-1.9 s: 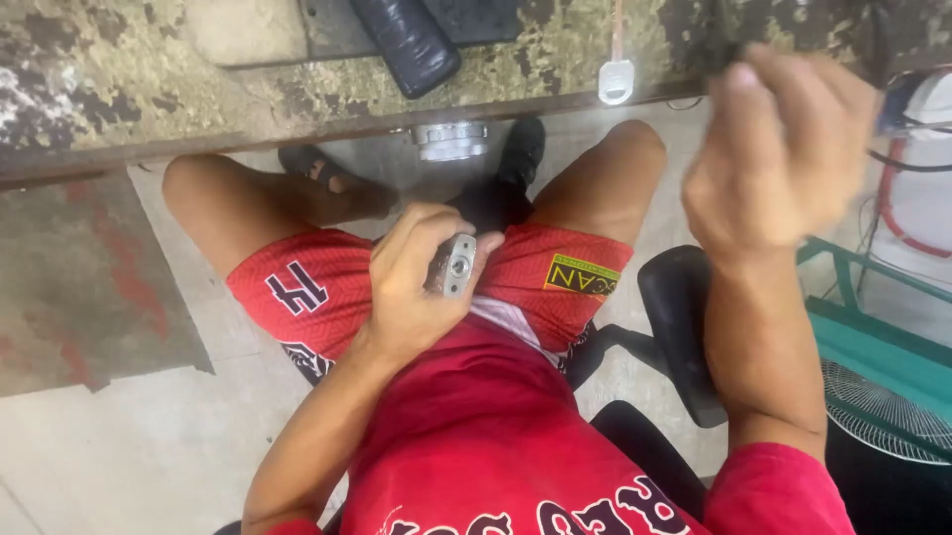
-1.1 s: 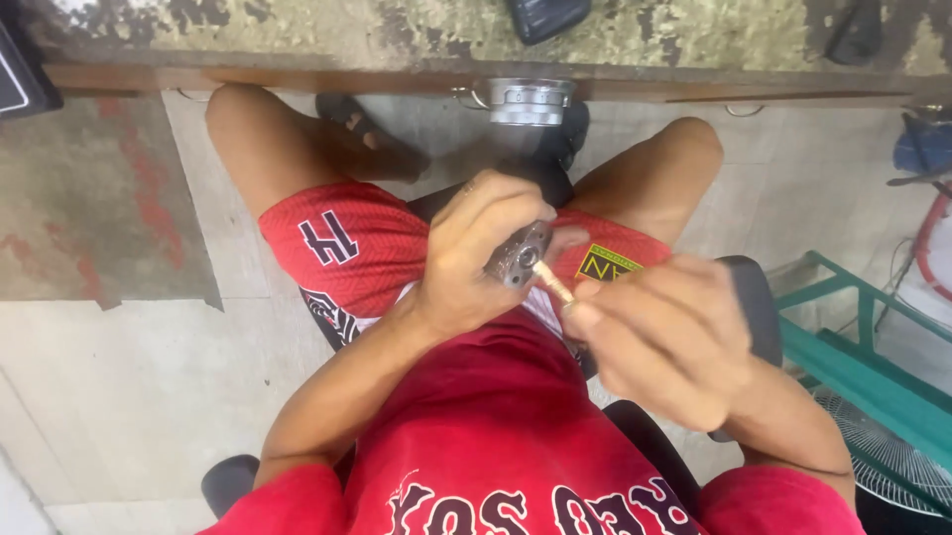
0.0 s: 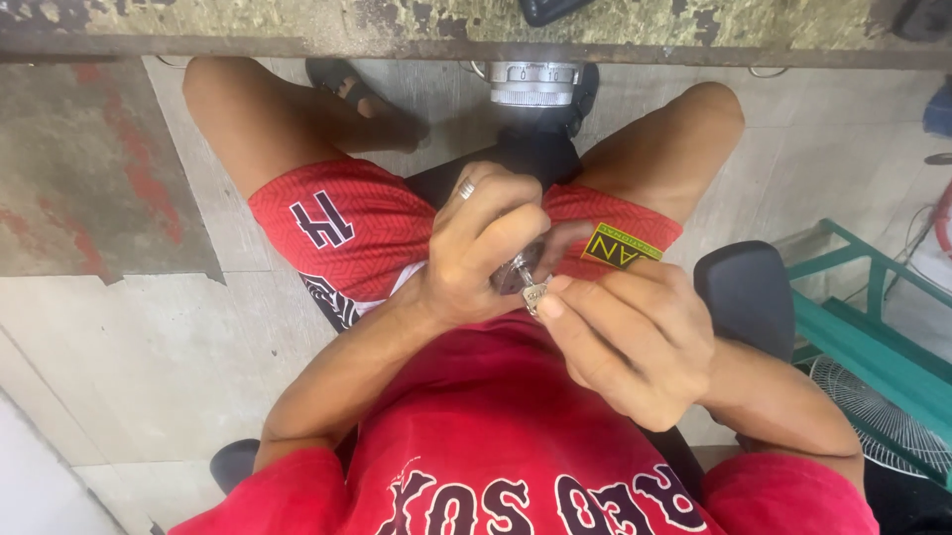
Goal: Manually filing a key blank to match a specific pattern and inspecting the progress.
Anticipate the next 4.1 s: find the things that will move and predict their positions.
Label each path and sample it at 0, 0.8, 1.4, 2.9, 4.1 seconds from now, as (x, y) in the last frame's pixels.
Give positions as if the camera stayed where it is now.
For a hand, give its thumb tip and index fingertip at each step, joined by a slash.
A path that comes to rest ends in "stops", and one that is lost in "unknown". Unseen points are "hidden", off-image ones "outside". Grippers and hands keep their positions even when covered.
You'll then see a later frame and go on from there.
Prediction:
silver padlock: (516, 267) (514, 271) (535, 305) (510, 279) (503, 271)
silver key: (533, 291) (523, 288) (552, 315) (517, 310) (508, 298)
left hand: (580, 223)/(540, 227) (574, 227)/(539, 244) (591, 261)/(552, 268) (583, 252)/(540, 252) (570, 228)/(529, 243)
right hand: (558, 306)/(554, 301) (551, 293)/(553, 297) (565, 310)/(564, 311) (529, 333)/(542, 336) (533, 303)/(531, 311)

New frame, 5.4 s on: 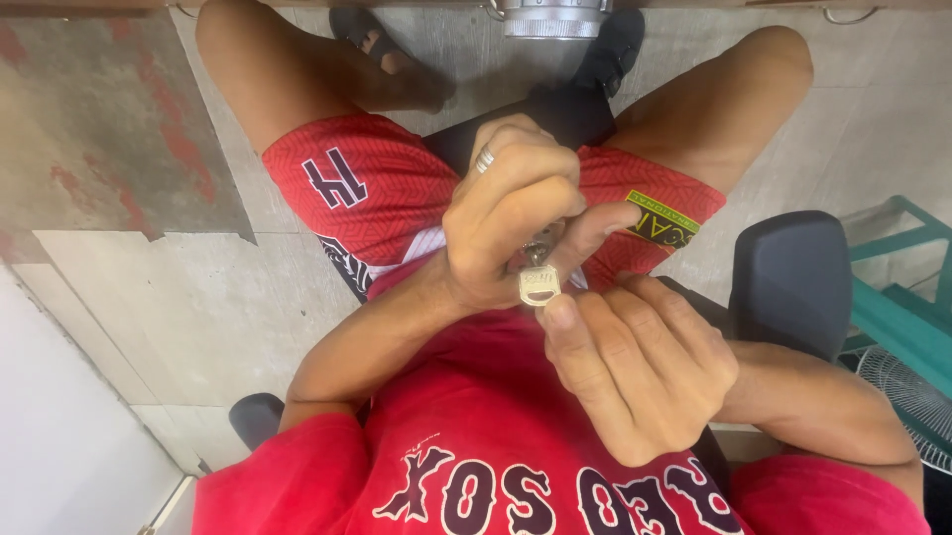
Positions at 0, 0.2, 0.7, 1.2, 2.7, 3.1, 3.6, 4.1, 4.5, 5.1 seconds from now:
silver padlock: (537, 242) (536, 241) (524, 236) (511, 230) (525, 210) (525, 205) (546, 222) (533, 220) (370, 185) (465, 199)
silver key: (538, 279) (541, 273) (530, 257) (516, 251) (530, 213) (532, 210) (558, 229) (687, 162) (833, 86) outside
left hand: (632, 211)/(572, 214) (627, 202)/(570, 212) (598, 180)/(548, 202) (590, 179)/(542, 203) (593, 193)/(565, 183) (590, 167)/(548, 182) (583, 197)/(572, 193) (528, 225)/(534, 208) (409, 169)/(379, 180) (520, 189)/(490, 188)
right hand: (559, 309)/(558, 300) (556, 305)/(563, 292) (549, 277)/(549, 267) (539, 281)/(533, 263) (535, 279)/(566, 222) (546, 296)/(565, 210) (603, 198)/(585, 221) (542, 233)/(565, 235) (870, 159)/(923, 87) outside

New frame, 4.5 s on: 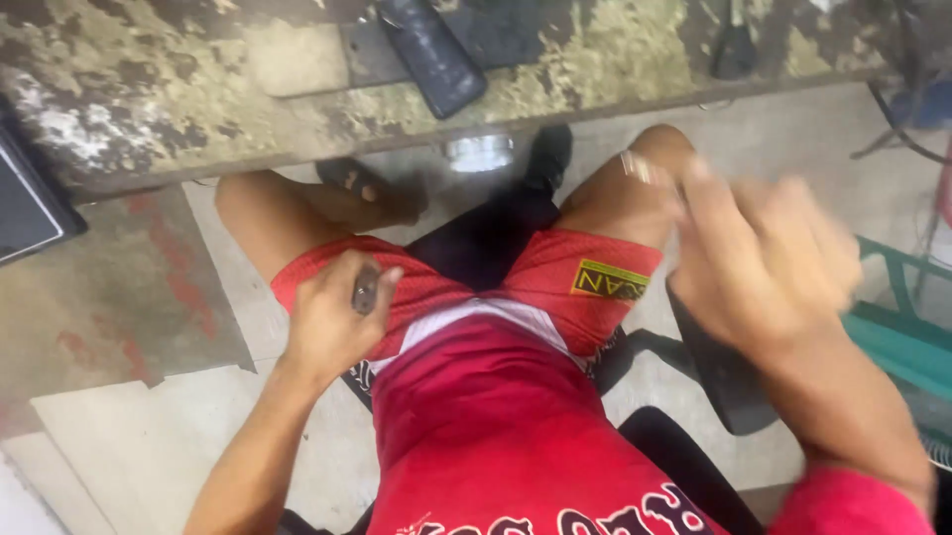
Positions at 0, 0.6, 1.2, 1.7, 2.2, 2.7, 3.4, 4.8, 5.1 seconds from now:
silver padlock: (364, 288) (438, 283) (478, 293) (490, 289) (488, 279) (492, 281) (449, 261) (486, 295) (482, 287)
silver key: (646, 171) (626, 80) (626, 80) (626, 80) (626, 80) (626, 80) (626, 80) (491, 295) (534, 289)
black-headed key: (733, 45) (740, 43) (518, 312) (513, 296) (501, 299) (506, 299) (750, 27) stops
left hand: (393, 271)/(371, 284) (477, 269)/(455, 272) (536, 254)/(497, 272) (540, 241)/(506, 257) (542, 242)/(510, 252) (546, 251)/(512, 257) (492, 230)/(466, 236) (515, 274)/(501, 247) (503, 253)/(497, 247)
right hand: (686, 208)/(695, 163) (746, 84)/(749, 64) (552, 335)/(548, 329) (538, 306)/(537, 304) (520, 308)/(528, 297) (548, 296)/(536, 292) (773, 59)/(772, 51) (528, 310)/(502, 295) (521, 305)/(498, 286)

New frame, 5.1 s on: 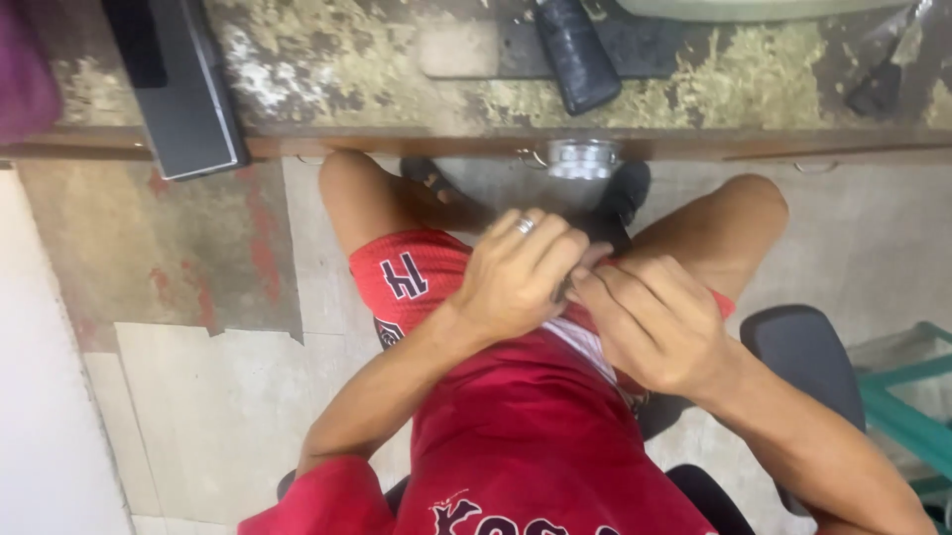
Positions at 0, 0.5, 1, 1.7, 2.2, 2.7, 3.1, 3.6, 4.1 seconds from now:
silver padlock: (562, 285) (406, 236) (312, 44) stops
silver key: (616, 294) (682, 300) (648, 245) (623, 237) (608, 248) (598, 236) (599, 240) (599, 247) (605, 248)
left hand: (589, 257)/(583, 253) (478, 215)/(408, 195) (419, 109)/(378, 71) (606, 256)/(619, 264) (601, 268)/(611, 236) (583, 256)/(593, 218) (594, 265)/(598, 230) (598, 270)/(597, 233) (600, 271)/(600, 233)
right hand: (603, 305)/(581, 286) (740, 316)/(721, 306) (666, 262)/(673, 256) (639, 271)/(661, 217) (642, 249)/(643, 234) (644, 245)/(644, 226) (642, 248)/(639, 231) stops

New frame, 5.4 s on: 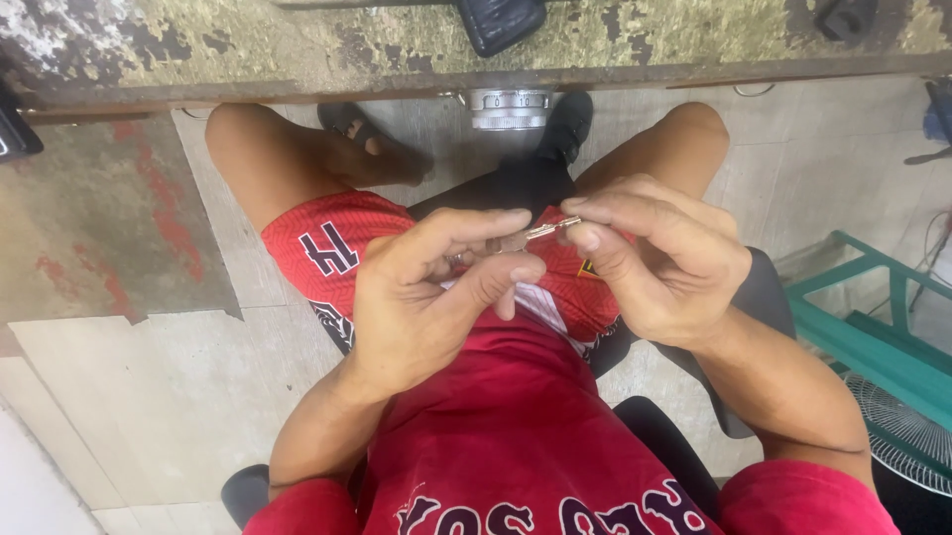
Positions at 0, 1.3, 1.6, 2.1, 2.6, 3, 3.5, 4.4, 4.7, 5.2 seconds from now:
silver key: (540, 230) (535, 230) (531, 229) (528, 231) (534, 230) (537, 226) (535, 224) (498, 192) (572, 109) (597, 84)
black-headed key: (848, 18) (848, 18) (848, 18) (848, 18) (848, 18) (848, 18) (848, 18) (796, 42) (658, 152) (637, 123)
left hand: (525, 272)/(522, 222) (512, 250)/(519, 224) (517, 253)/(521, 225) (508, 253)/(522, 219) (515, 256)/(522, 222) (516, 246)/(520, 224) (521, 254)/(534, 220) (492, 217)/(468, 190) (571, 140)/(543, 116) (588, 111)/(598, 82)
right hand: (576, 230)/(576, 205) (575, 225)/(571, 202) (571, 232)/(570, 207) (568, 235)/(566, 209) (565, 231)/(561, 201) (568, 225)/(563, 200) (570, 225)/(566, 196) (774, 74)/(795, 79) (650, 168)/(670, 157) (614, 145)/(638, 141)

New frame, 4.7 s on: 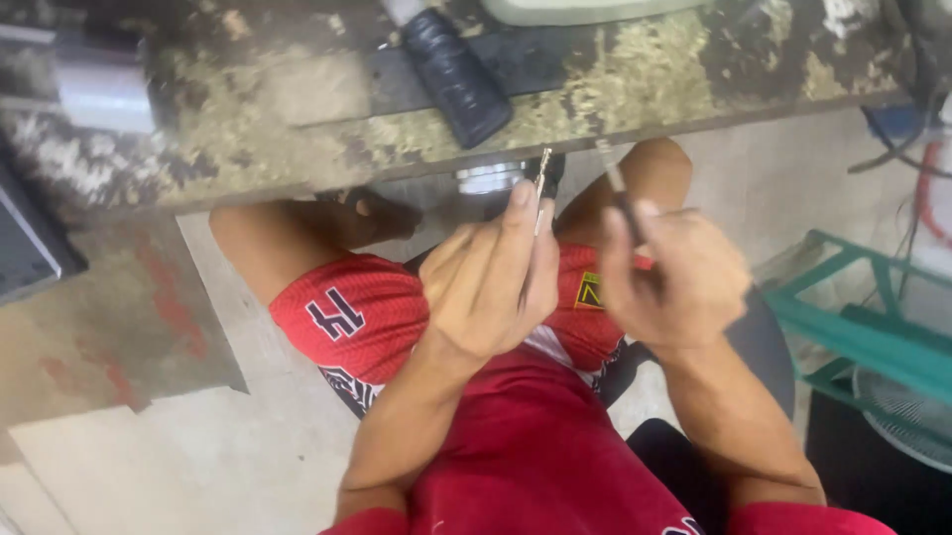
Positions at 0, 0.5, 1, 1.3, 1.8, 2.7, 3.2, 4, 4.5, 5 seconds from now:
silver key: (540, 181) (559, 156) stops
black-headed key: (622, 201) (599, 180) stops
left hand: (544, 204)/(517, 192) (555, 177)/(558, 156) (547, 181)/(556, 159) stops
right hand: (618, 214)/(632, 204) (583, 199)/(602, 195) stops

